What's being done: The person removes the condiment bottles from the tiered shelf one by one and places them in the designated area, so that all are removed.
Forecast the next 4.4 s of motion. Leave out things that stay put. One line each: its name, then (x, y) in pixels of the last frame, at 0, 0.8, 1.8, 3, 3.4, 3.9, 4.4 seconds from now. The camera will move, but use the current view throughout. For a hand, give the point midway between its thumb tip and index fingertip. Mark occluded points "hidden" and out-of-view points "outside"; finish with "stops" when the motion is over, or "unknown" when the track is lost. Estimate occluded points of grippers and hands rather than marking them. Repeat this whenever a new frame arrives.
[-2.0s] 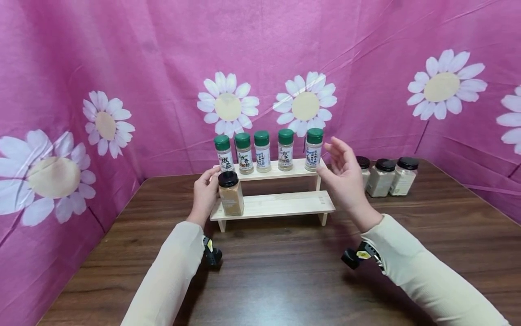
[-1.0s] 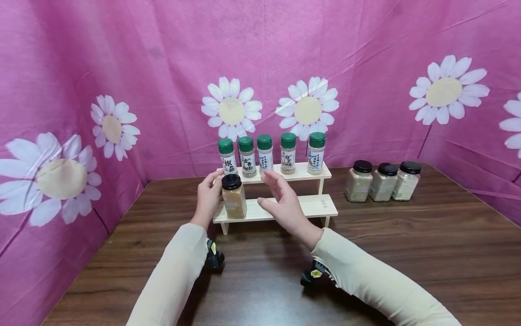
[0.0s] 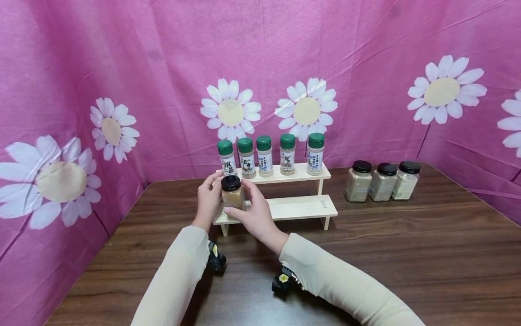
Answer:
square black-lidded jar of brown spice: (234, 197) (233, 197) (236, 195) (274, 186) (292, 185) (314, 184) (337, 183)
right hand: (236, 194) (235, 194) (238, 192) (278, 184) (297, 183) (320, 180) (343, 181)

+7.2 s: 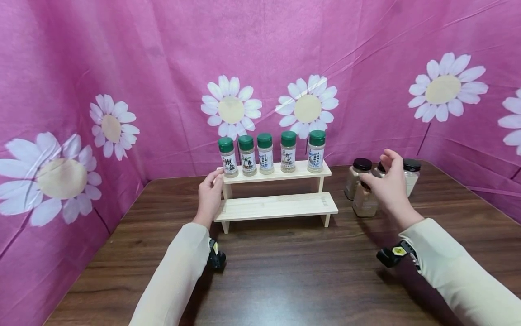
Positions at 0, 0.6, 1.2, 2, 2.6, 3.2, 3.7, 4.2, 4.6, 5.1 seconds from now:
green-capped shaker with blue and white label: (316, 151) (316, 151) (316, 151) (316, 151) (317, 151) (320, 148) (335, 147) (356, 150) (379, 155) (409, 162)
right hand: (383, 161) (355, 149) (331, 150) (322, 148) (323, 149) (327, 146) (341, 145) (363, 148) (387, 150) (413, 161)

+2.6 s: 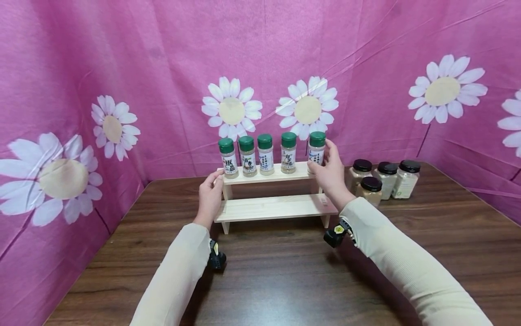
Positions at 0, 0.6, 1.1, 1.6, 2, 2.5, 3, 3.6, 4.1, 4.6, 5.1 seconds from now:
green-capped shaker with blue and white label: (317, 152) (320, 149) (335, 148) (356, 151) (379, 156) (409, 163) (398, 179) (394, 193) stops
right hand: (323, 150) (327, 147) (341, 146) (363, 149) (387, 151) (413, 162) (404, 179) (401, 194) (400, 196) (402, 194) (407, 177)

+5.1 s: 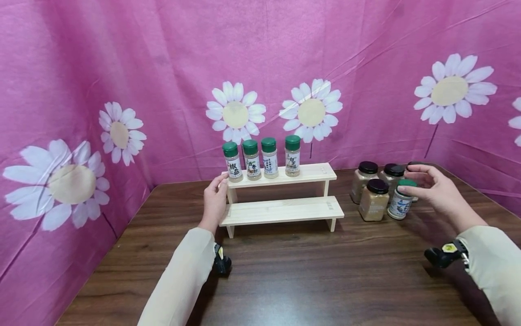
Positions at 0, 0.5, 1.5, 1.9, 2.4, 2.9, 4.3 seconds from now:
right hand: (414, 179) (415, 152) (332, 150) (310, 149) (298, 152) (294, 153) (306, 152)

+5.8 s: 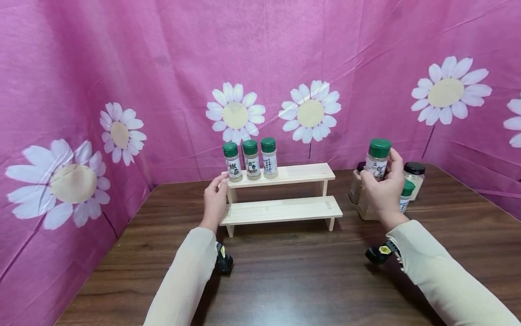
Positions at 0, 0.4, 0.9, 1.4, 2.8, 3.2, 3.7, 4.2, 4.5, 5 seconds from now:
green-capped shaker with black-lettered label: (375, 164) (395, 166) (424, 168) (442, 177) (424, 198) (428, 199) stops
right hand: (383, 158) (402, 161) (434, 165) (451, 176) (435, 197) (440, 185) (451, 161) (416, 142) (393, 133) (331, 143)

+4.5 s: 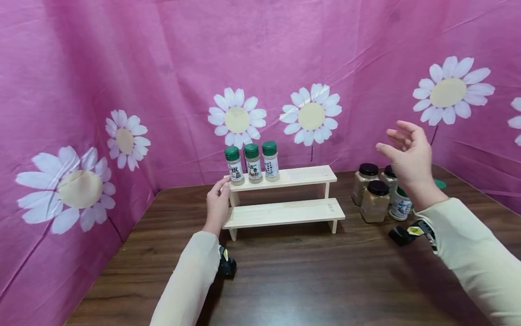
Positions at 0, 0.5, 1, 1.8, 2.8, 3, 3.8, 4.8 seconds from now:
green-capped shaker with blue and white label: (271, 161) (271, 161) (271, 161) (270, 160) (287, 156) (298, 156) (334, 169) (378, 195)
right hand: (393, 133) (331, 145) (289, 157) (274, 163) (292, 158) (303, 157) (342, 171) (383, 200)

